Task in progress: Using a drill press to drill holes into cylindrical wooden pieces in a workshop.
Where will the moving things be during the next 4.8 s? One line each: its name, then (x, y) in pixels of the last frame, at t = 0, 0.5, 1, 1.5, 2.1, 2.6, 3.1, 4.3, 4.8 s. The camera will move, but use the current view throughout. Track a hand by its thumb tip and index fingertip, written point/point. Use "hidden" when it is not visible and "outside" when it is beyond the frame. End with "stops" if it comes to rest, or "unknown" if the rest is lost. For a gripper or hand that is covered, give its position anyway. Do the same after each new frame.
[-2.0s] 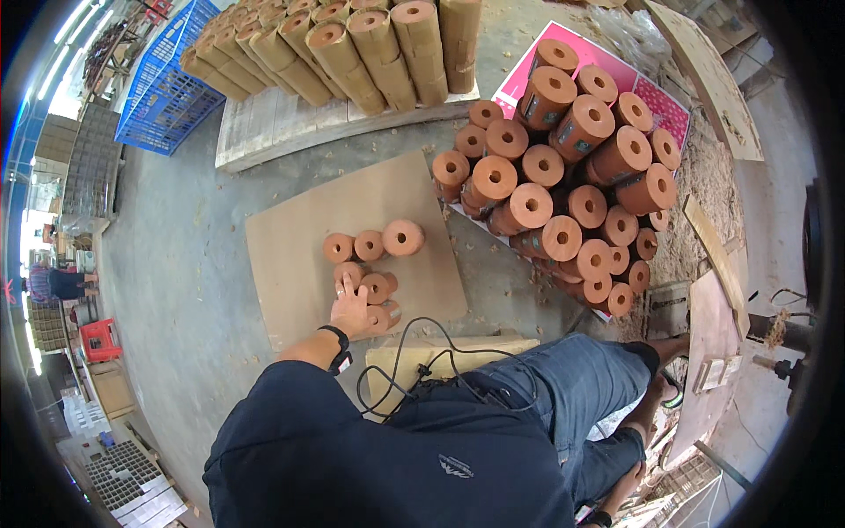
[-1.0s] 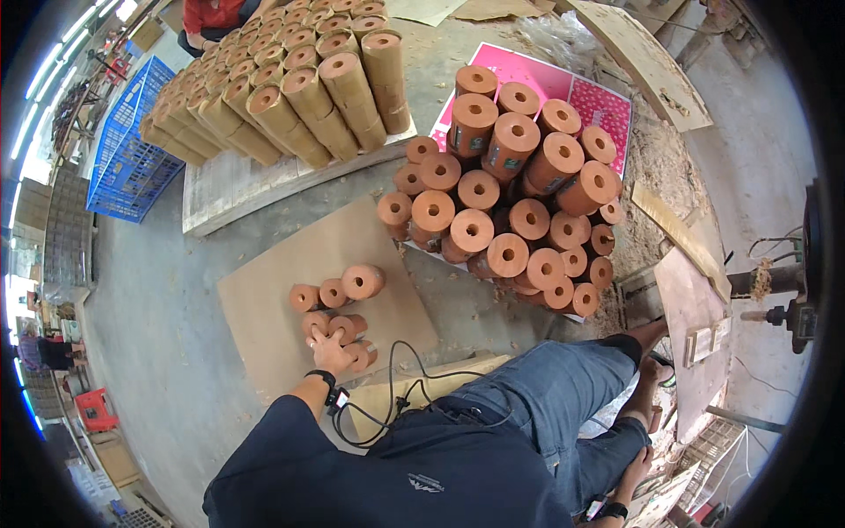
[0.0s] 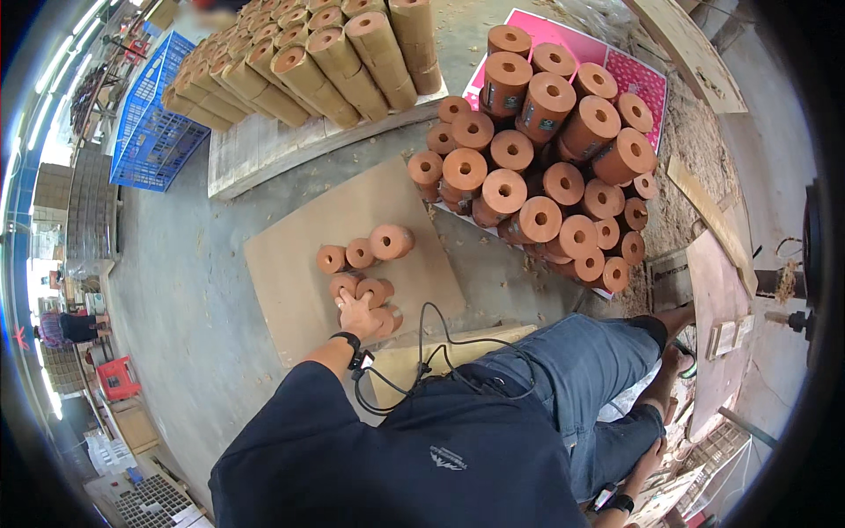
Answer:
bunch of three brown wooden cylinders: (366, 300) (311, 294) (496, 151) (509, 142) (505, 152) stops
brown bored wooden cylinder: (391, 242) (391, 242) (391, 242) (391, 242) (391, 242) (381, 284) (346, 282) (333, 288) hidden
left hand: (379, 318)/(368, 297) (317, 320)/(313, 282) (481, 187)/(497, 138) (505, 161)/(519, 123) (397, 247)/(371, 192) (393, 294)/(369, 271) (356, 290)/(327, 267) (369, 282)/(343, 254) (364, 282)/(352, 252)
right hand: (659, 439)/(662, 436) (654, 438)/(658, 436) (645, 441)/(649, 438) (646, 441)/(650, 438) (653, 443)/(656, 440) (661, 438)/(662, 438) (664, 439)/(665, 438) (661, 443)/(663, 441) (676, 348)/(679, 347)

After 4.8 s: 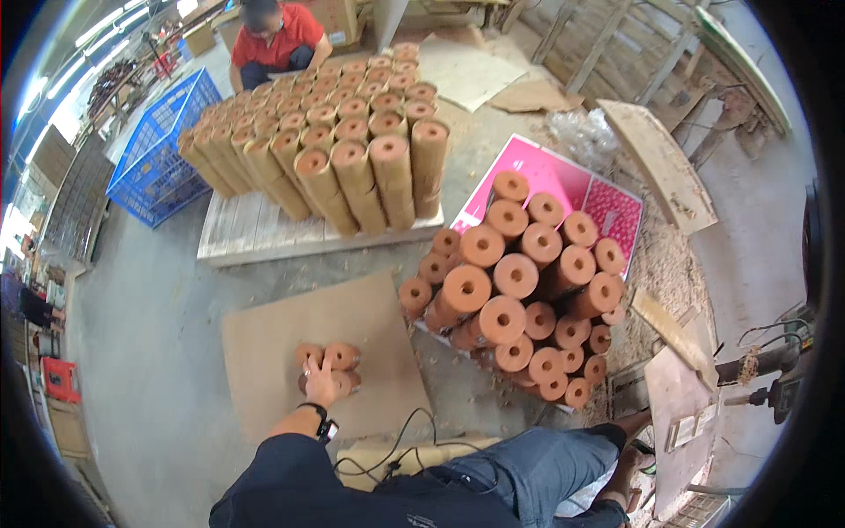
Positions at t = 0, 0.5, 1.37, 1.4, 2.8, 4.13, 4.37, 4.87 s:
bunch of brown wooden cylinders: (329, 368) (328, 365) (345, 372) (352, 377) (590, 342) hidden hidden hidden
left hand: (338, 382)/(331, 353) (340, 384)/(330, 360) (340, 391)/(346, 359) (338, 396)/(349, 361) (577, 360)/(587, 353) (690, 406)/(706, 382) (688, 408)/(705, 383) (688, 414)/(702, 389)
right hand: (635, 447)/(639, 446) (621, 527)/(625, 524) (619, 523)/(624, 520) (619, 522)/(624, 519) (601, 527)/(613, 526) unknown

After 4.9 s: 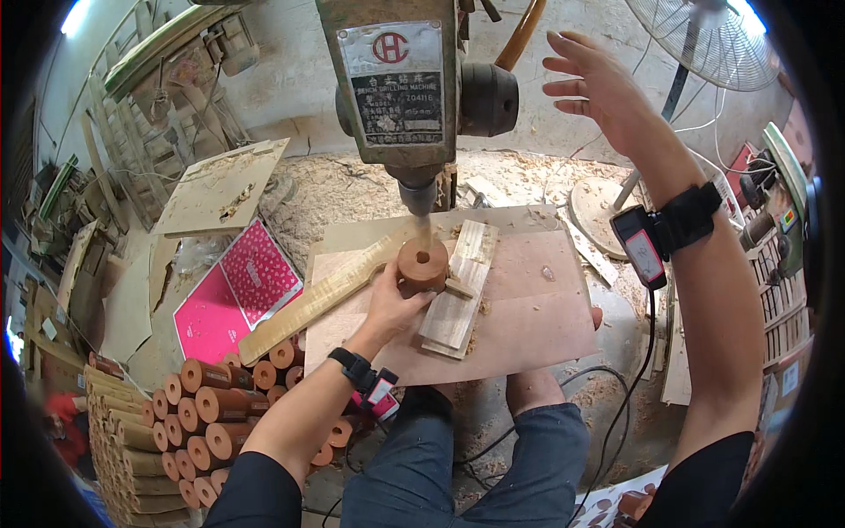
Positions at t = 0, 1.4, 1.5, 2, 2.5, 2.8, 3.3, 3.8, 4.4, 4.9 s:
brown bored wooden cylinder: (422, 265) (429, 265) (429, 265) (429, 265) (429, 265) (429, 265) (429, 265) (429, 265) (429, 265) (378, 334)
long flat wooden stick: (330, 294) (402, 343) (404, 344) (411, 342) (411, 339) (408, 338) (409, 338) (407, 335) (330, 302) (330, 302)
drill press feed handle: (522, 34) (531, 28) (537, 30) (540, 182) (562, 18) (554, 35) (536, 161) (545, 29) (517, 31) (517, 31)
left hand: (436, 297)/(417, 257) (396, 413)/(401, 413) (398, 413)/(405, 413) (404, 416)/(408, 412) (405, 417)/(401, 416) (404, 415)/(400, 414) (406, 417)/(402, 414) (404, 418)/(394, 411) (362, 322)/(328, 283) (390, 350)/(373, 307)
right hand: (552, 36)/(557, 37) outside/(529, 1) outside (545, 234)/(547, 202) outside outside (540, 148)/(527, 168) outside (599, 336)/(591, 319) (499, 486)/(544, 426)

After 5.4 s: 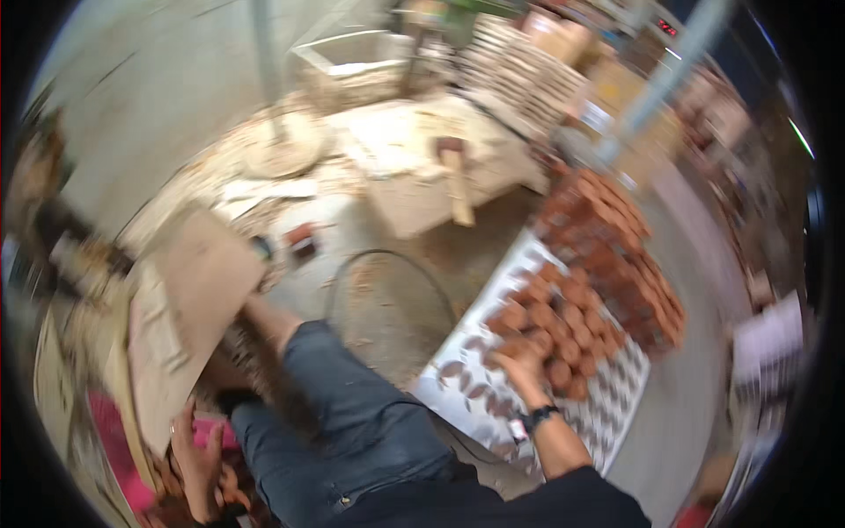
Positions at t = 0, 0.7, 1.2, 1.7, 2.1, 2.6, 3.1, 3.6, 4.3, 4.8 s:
brown bored wooden cylinder: hidden outside (132, 506) (122, 343) (131, 319) stops
long flat wooden stick: (123, 376) (123, 376) (123, 376) (123, 376) (123, 376) (123, 376) (175, 384) (172, 377) stops
drill press feed handle: (47, 158) (47, 158) hidden hidden hidden (67, 133) (48, 181) (125, 184) (98, 87) (86, 187)
left hand: (220, 434)/(194, 401) (175, 524)/outside (150, 503)/(123, 503) (144, 346)/(109, 344) (152, 332)/(134, 325) (144, 354)/(120, 346) (221, 437)/(223, 441) (224, 424)/(222, 425) (229, 424)/(223, 427) (224, 426)/(216, 429)
right hand: (497, 349)/(514, 335) (443, 290)/(456, 271) (396, 276)/(397, 239) (245, 293)/(226, 260) (91, 191)/(95, 167) (54, 98)/(69, 98) (44, 111)/(46, 137) (113, 188)/(113, 181) (88, 82)/(90, 80) (91, 177)/(91, 149)

